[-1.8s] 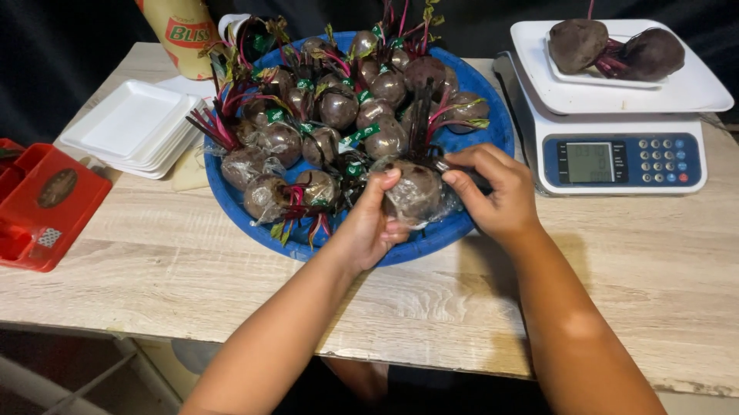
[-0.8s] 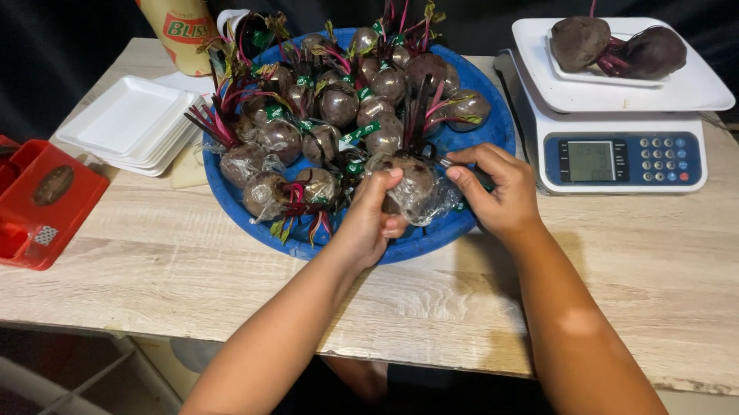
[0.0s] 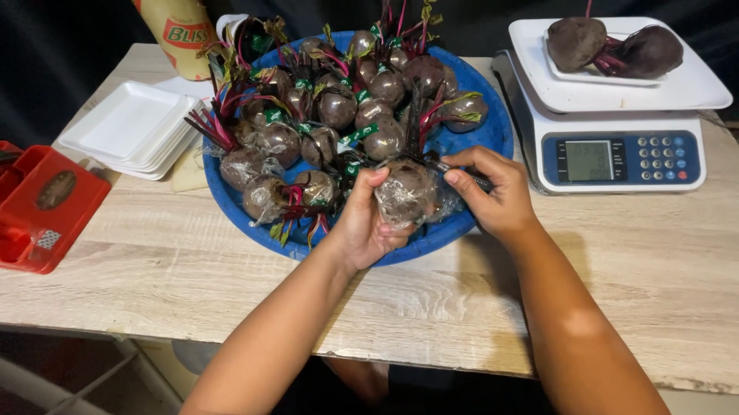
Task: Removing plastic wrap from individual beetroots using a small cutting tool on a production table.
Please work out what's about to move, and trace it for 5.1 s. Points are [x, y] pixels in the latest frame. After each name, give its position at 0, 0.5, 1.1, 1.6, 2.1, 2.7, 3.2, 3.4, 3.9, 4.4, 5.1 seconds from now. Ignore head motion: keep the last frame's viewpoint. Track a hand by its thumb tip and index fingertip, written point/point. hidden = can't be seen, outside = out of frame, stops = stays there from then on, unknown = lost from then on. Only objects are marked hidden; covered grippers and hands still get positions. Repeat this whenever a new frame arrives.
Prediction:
beetroot in loose plastic wrap: [405, 191] [403, 185] [403, 189] [397, 185] [392, 178] [390, 178] [398, 182] [394, 181] [393, 186] [392, 183] [400, 178]
clear and green utility knife: [468, 176] [484, 166] [472, 172] [481, 176] [484, 170] [490, 171] [476, 178] [473, 178] [475, 179] [503, 154] [495, 165]
left hand: [390, 163]/[416, 193] [400, 167]/[394, 175] [406, 172]/[397, 170] [400, 168]/[389, 167] [425, 184]/[379, 156] [396, 169]/[379, 160] [385, 161]/[393, 177] [376, 156]/[393, 178] [371, 159]/[416, 176] [368, 163]/[410, 178] [401, 175]/[382, 161]
right hand: [447, 169]/[443, 163] [460, 159]/[459, 153] [472, 149]/[462, 161] [457, 175]/[455, 166] [459, 169]/[464, 154] [462, 170]/[471, 157] [448, 178]/[448, 163] [445, 177]/[446, 162] [444, 177]/[445, 162] [482, 152]/[489, 143] [501, 139]/[497, 155]

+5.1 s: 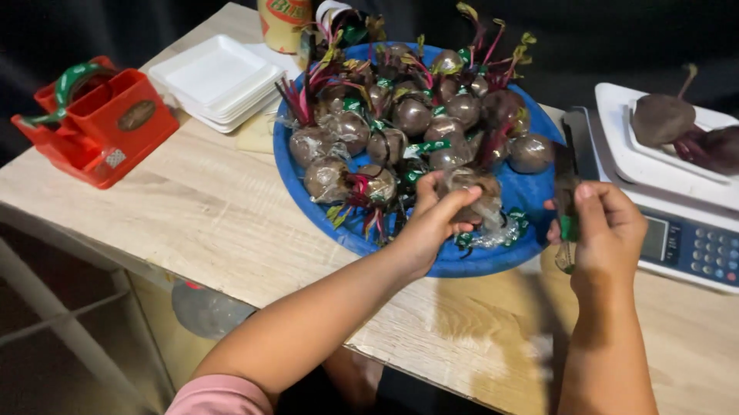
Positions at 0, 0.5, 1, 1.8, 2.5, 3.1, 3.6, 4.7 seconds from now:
beetroot in loose plastic wrap: [469, 196] [465, 196] [461, 195] [457, 188] [459, 184] [464, 194] [469, 199] [470, 200]
clear and green utility knife: [566, 210] [554, 204] [556, 200] [567, 226] [543, 235] [536, 228] [550, 244] [550, 247]
left hand: [477, 193]/[451, 175] [492, 217]/[449, 169] [490, 215]/[448, 169] [482, 201]/[456, 171] [487, 207]/[444, 155] [482, 220]/[458, 165] [482, 225]/[466, 171] [479, 227]/[466, 172]
right hand: [581, 187]/[570, 200] [567, 191]/[556, 197] [568, 192]/[564, 193] [585, 204]/[588, 183] [540, 209]/[539, 189] [540, 209]/[571, 155] [547, 207]/[550, 170] [545, 203]/[543, 180]

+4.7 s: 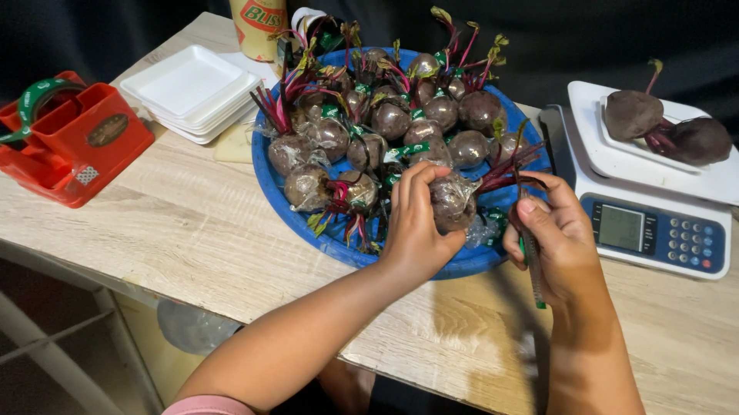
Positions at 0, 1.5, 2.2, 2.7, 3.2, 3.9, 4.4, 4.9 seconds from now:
beetroot in loose plastic wrap: [450, 202] [436, 196] [425, 199] [428, 195] [439, 199] [428, 189] stops
clear and green utility knife: [530, 244] [557, 227] [508, 233] [523, 219] [520, 216] [523, 228] [513, 259] [507, 261]
left hand: [461, 228]/[445, 174] [461, 219]/[424, 167] [450, 207]/[423, 176] [440, 192]/[419, 177] [469, 223]/[433, 171] [450, 212]/[425, 163] [442, 206]/[420, 161] [440, 207]/[424, 163]
right hand: [523, 202]/[521, 179] [585, 200]/[551, 174] [529, 190]/[506, 193] [535, 190]/[512, 183] [532, 192]/[523, 190] [533, 193]/[520, 178] [527, 207]/[491, 197] [510, 212]/[481, 197]

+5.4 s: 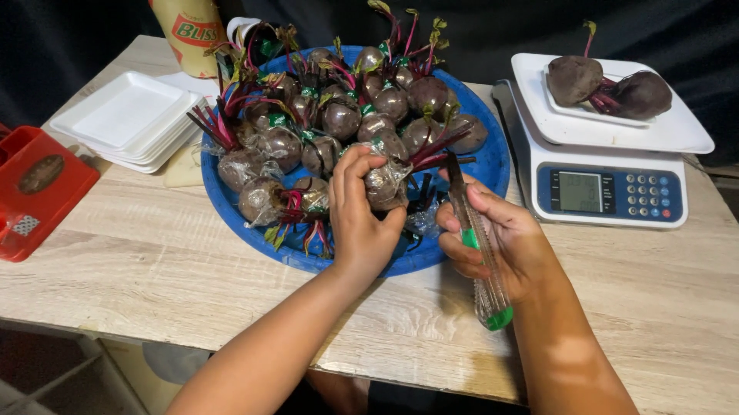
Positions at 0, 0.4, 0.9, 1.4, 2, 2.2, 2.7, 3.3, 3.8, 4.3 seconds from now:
beetroot in loose plastic wrap: [383, 184] [391, 189] [388, 187] [391, 190] [399, 193] [398, 195] [391, 192] [384, 192] [385, 193] [387, 182]
clear and green utility knife: [477, 244] [479, 240] [474, 240] [475, 239] [474, 237] [471, 235] [486, 233] [474, 220] stops
left hand: [396, 206]/[381, 165] [409, 209]/[389, 165] [414, 204]/[380, 159] [419, 206]/[386, 160] [425, 212]/[394, 165] [430, 214]/[393, 165] [392, 190]/[378, 161] [353, 171]/[386, 176] [356, 169]/[392, 177] [398, 189]/[391, 178]
right hand: [472, 193]/[440, 173] [475, 191]/[450, 173] [468, 192]/[451, 177] [468, 189]/[457, 162] [467, 186]/[465, 162] [464, 186]/[466, 161] [467, 187]/[481, 162] [457, 203]/[460, 170] [453, 202]/[457, 170] [440, 211]/[454, 167]

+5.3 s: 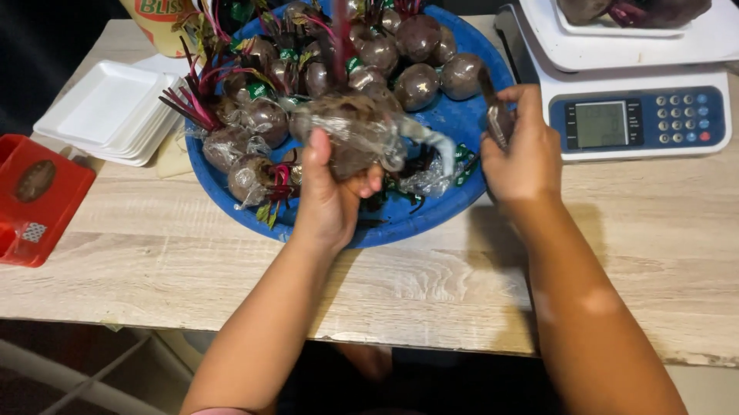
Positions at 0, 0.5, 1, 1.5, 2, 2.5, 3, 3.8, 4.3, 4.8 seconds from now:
beetroot in loose plastic wrap: [346, 135] [282, 119] [294, 122] [304, 121] [368, 162] [394, 193] [364, 198] [347, 201] [329, 204] hidden
clear and green utility knife: [498, 118] [454, 171] [428, 166] [526, 125] [552, 113] [545, 114] [546, 104] [541, 103] [545, 107] [582, 92]
crumpled plastic wrap with green tape: [432, 174] [405, 176] [376, 176] [451, 139] [450, 159] stops
left hand: [313, 125]/[360, 128] [268, 113]/[288, 111] [288, 119]/[289, 113] [302, 123]/[297, 101] [395, 196]/[357, 125] [409, 228]/[398, 162] [352, 226]/[393, 123] [371, 209]/[374, 160] [356, 166]/[351, 153] [424, 32]/outside
right hand: [488, 140]/[503, 99] [447, 186]/[423, 157] [416, 201]/[384, 186] [521, 138]/[511, 115] [548, 131]/[543, 93] [536, 133]/[545, 98] [543, 125]/[557, 85] [537, 125]/[552, 83] [540, 127]/[554, 88] [571, 114]/[596, 74]

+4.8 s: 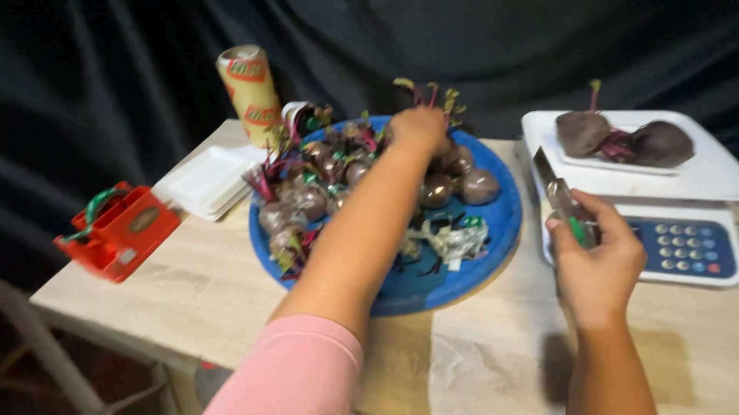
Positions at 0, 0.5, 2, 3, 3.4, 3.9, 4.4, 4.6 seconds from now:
clear and green utility knife: [565, 205] [569, 206] [492, 238] [451, 260] [504, 268] [479, 226] [461, 239] [450, 242]
large wrapped beetroot with green tape: [436, 145] [443, 141] [430, 283] [357, 265] [388, 247] [410, 247] [408, 238] [400, 235]
left hand: [447, 147]/[435, 125] [464, 152]/[431, 139] [438, 298]/[429, 255] [401, 262]/[405, 224] [403, 262]/[384, 222] [414, 259]/[408, 227] [392, 226]/[402, 225] [379, 217]/[399, 222]
right hand: [556, 221]/[575, 193] [556, 214]/[573, 188] [488, 247]/[488, 234] [453, 272]/[452, 258] [487, 266]/[498, 247] [492, 195]/[483, 188] [463, 224]/[464, 210] [443, 236]/[446, 221]

